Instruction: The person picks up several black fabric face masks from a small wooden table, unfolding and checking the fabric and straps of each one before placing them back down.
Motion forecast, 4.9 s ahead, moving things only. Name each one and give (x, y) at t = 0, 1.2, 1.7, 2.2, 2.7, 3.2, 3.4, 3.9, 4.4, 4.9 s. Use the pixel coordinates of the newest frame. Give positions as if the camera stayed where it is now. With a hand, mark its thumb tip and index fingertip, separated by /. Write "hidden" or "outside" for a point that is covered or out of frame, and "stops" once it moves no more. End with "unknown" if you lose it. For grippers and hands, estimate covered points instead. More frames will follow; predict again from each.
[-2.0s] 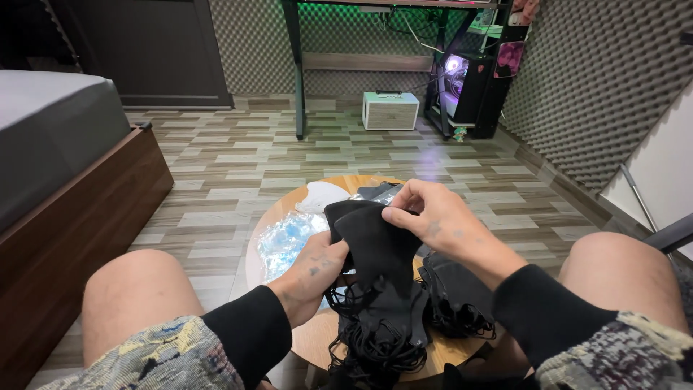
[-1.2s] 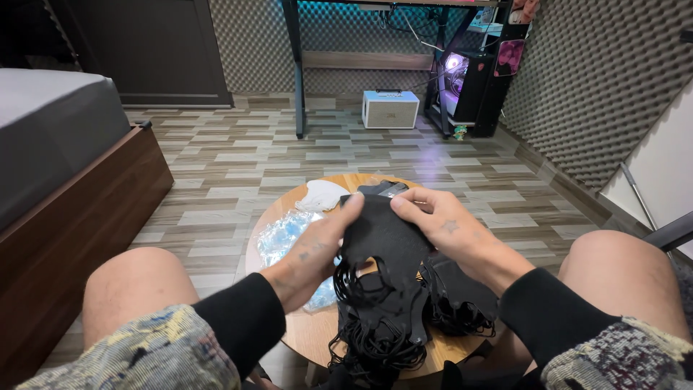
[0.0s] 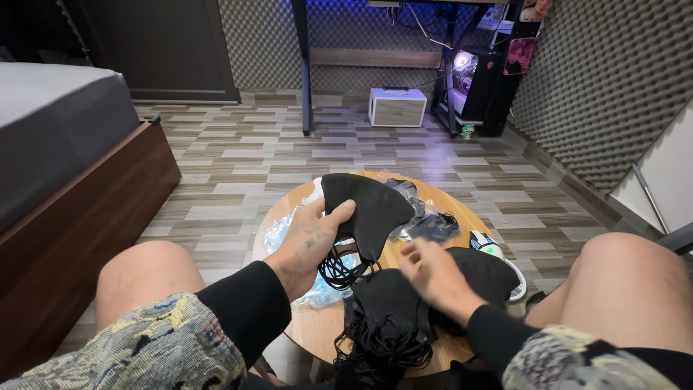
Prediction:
stack of black face masks: (366, 211) (362, 211) (359, 214) (351, 207) (378, 218) (383, 222) (386, 225) (397, 227) (395, 227) (397, 238)
black fabric face mask: (388, 295) (400, 262) (394, 280) (397, 222) (396, 212) (389, 216) (390, 222) (401, 224) (399, 224) (400, 236)
left hand: (356, 200)/(360, 205) (348, 204)/(357, 209) (344, 210)/(355, 214) (360, 213)/(369, 221) (370, 217)/(381, 220) (349, 183)/(393, 210) (369, 201)/(390, 211) (360, 172)/(375, 178) (359, 174)/(377, 183) (404, 218)/(403, 228)
right hand: (403, 260)/(406, 253) (417, 243)/(417, 249) (399, 244)/(411, 255) (407, 191)/(412, 201) (410, 183)/(416, 194) (402, 193)/(408, 199) (399, 190)/(392, 200) (405, 204)/(394, 217) (402, 206)/(385, 211) (408, 201)/(397, 205)

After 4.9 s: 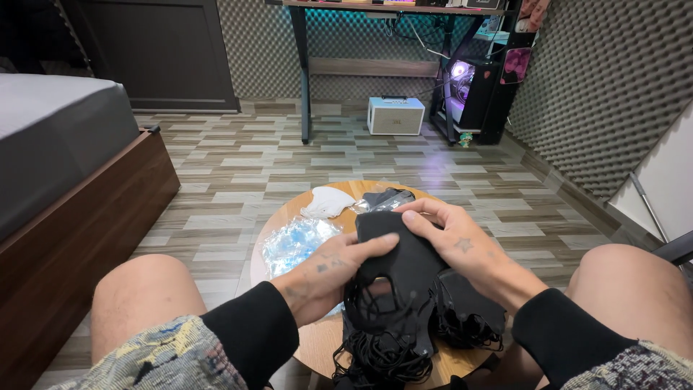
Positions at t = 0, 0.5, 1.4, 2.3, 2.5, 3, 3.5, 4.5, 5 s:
stack of black face masks: (394, 251) (376, 242) (357, 227) (338, 226) (338, 217) (369, 229) (375, 231) (377, 227) (364, 220)
black fabric face mask: (396, 249) (378, 239) (359, 225) (341, 224) hidden hidden hidden hidden hidden
black fabric face mask: (390, 309) (390, 309) (390, 309) (419, 273) (368, 238) (371, 229) (377, 230) (378, 228) (364, 221)
left hand: (400, 231)/(400, 241) (383, 238)/(383, 246) (358, 225)/(362, 232) (348, 219)/(342, 231) (356, 233)/(356, 240) (383, 221)/(382, 236) (374, 205)/(384, 232) (336, 175)/(357, 184) (372, 218)/(366, 229)
right hand: (405, 213)/(394, 217) (405, 209)/(397, 234) (404, 304)/(414, 282) (434, 231)/(429, 237) (393, 213)/(393, 218) (388, 206)/(395, 204) (387, 197)/(388, 201) (396, 201)/(383, 210) (413, 192)/(391, 216)

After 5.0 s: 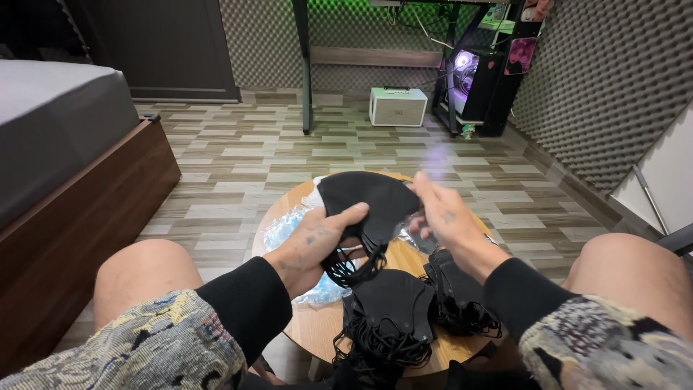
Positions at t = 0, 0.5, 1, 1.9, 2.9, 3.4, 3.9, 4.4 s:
stack of black face masks: (368, 206) (367, 205) (369, 204) (367, 205) (352, 195) (382, 221) (394, 216) (382, 219)
black fabric face mask: (370, 204) (369, 203) (371, 202) (369, 203) (350, 192) hidden hidden hidden
black fabric face mask: (390, 298) (390, 298) (390, 298) (392, 282) (393, 225) (391, 217) (404, 214) (389, 214)
left hand: (376, 203)/(371, 214) (369, 202)/(369, 214) (372, 202)/(371, 215) (369, 202)/(366, 214) (373, 212)/(378, 227) (378, 178)/(395, 218) (385, 179)/(391, 199) (352, 163)/(364, 164)
right hand: (417, 179)/(395, 203) (392, 263)/(399, 249) (388, 292)/(394, 270) (401, 272)/(405, 271) (393, 199)/(395, 202) (390, 197)/(398, 184) (400, 185)/(394, 199) (395, 195)/(380, 206)

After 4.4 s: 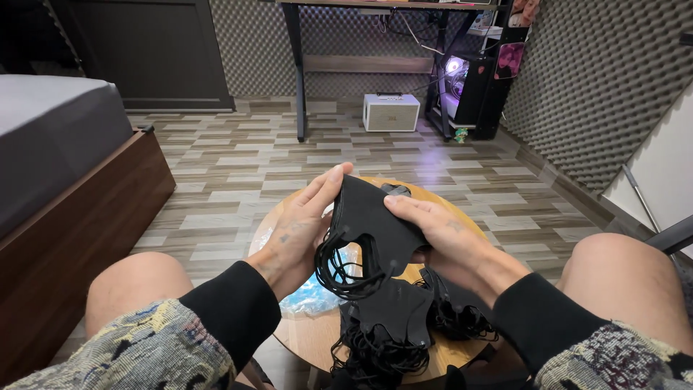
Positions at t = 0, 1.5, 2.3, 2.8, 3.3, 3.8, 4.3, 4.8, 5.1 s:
stack of black face masks: (374, 225) (343, 214) (346, 209) (370, 228) (380, 220) (374, 216) (339, 225) stops
black fabric face mask: (377, 222) (345, 211) (344, 199) hidden hidden hidden hidden hidden hidden
black fabric face mask: (388, 309) (388, 309) (366, 241) (371, 227) (380, 219) (373, 216) (337, 224) (330, 219) (331, 220)
left hand: (342, 171)/(355, 171) (339, 207)/(343, 215) (364, 223)/(370, 234) (351, 175)/(384, 221) (353, 162)/(377, 189) (347, 166)/(371, 189) (341, 218)/(342, 231) (332, 216)/(339, 224) (334, 217)/(344, 226)
right hand: (387, 201)/(373, 213) (397, 285)/(407, 277) (379, 217)/(384, 212) (385, 202)/(395, 200) (390, 193)/(385, 196) (382, 193)/(377, 183) (395, 290)/(402, 266) (396, 300)/(405, 283) (396, 288)/(403, 277)

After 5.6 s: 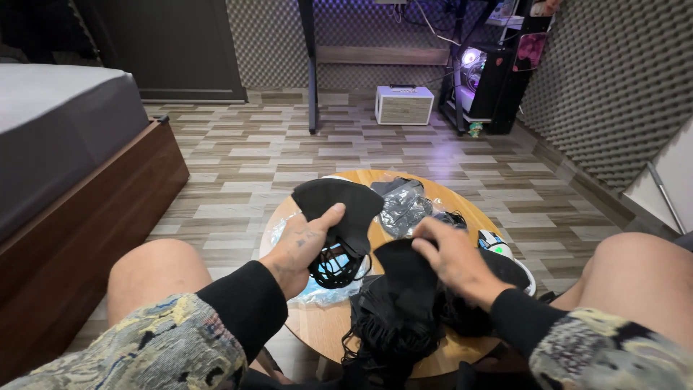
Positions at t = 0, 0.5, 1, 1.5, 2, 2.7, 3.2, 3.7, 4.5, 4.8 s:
stack of black face masks: (341, 211) (361, 221) (379, 226) (383, 221) (390, 224) (384, 220) (382, 236) (353, 208) stops
black fabric face mask: (412, 271) (374, 220) (384, 220) (387, 216) (396, 219) (390, 216) (385, 233) (356, 206) stops
left hand: (348, 200)/(340, 217) (376, 221)/(375, 224) (350, 177)/(382, 219) (385, 188)/(389, 212) (348, 160)/(369, 170) (352, 151)/(372, 162) (392, 221)/(383, 235) (356, 195)/(353, 205) (351, 198)/(357, 202) (350, 199)/(358, 205)
right hand: (413, 244)/(412, 237) (388, 198)/(393, 198) (389, 203)/(397, 199) (394, 189)/(392, 204) (400, 198)/(389, 217) (399, 193)/(386, 207) (394, 204)/(386, 212) (409, 279)/(417, 263) (413, 285)/(424, 270) (414, 283)/(425, 268)

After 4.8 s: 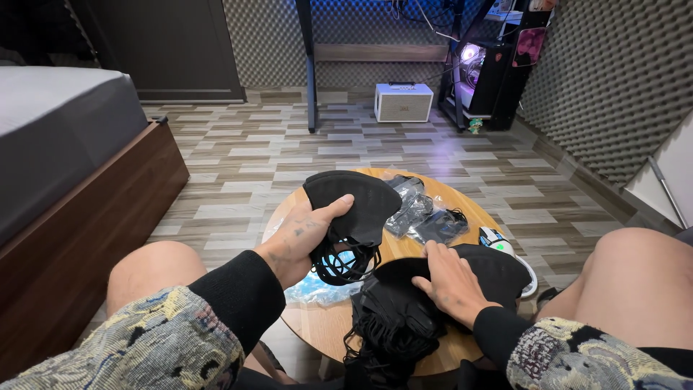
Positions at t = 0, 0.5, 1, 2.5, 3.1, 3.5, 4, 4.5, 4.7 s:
stack of black face masks: (354, 205) (343, 199) (341, 211) (381, 208) (405, 224) (402, 221) (410, 213) (444, 247) (438, 252)
black fabric face mask: (356, 203) (346, 197) (344, 209) hidden hidden hidden hidden hidden hidden
black fabric face mask: (401, 284) (420, 260) hidden (394, 210) (431, 224) (424, 218) (441, 210) (513, 221) (506, 199)
left hand: (351, 198)/(359, 204) (348, 185)/(342, 191) (346, 198)/(338, 202) (386, 175)/(387, 206) (374, 169)/(390, 172) (370, 161)/(386, 170) (400, 200)/(396, 203) (312, 216)/(295, 221) (294, 249)/(279, 254)
right hand: (416, 282)/(427, 267) (427, 256)/(425, 242) (429, 230)/(414, 232) (400, 172)/(400, 178) (427, 202)/(413, 215) (418, 200)/(403, 212) (426, 182)/(414, 198) (449, 225)/(449, 243) (444, 236)/(449, 256)

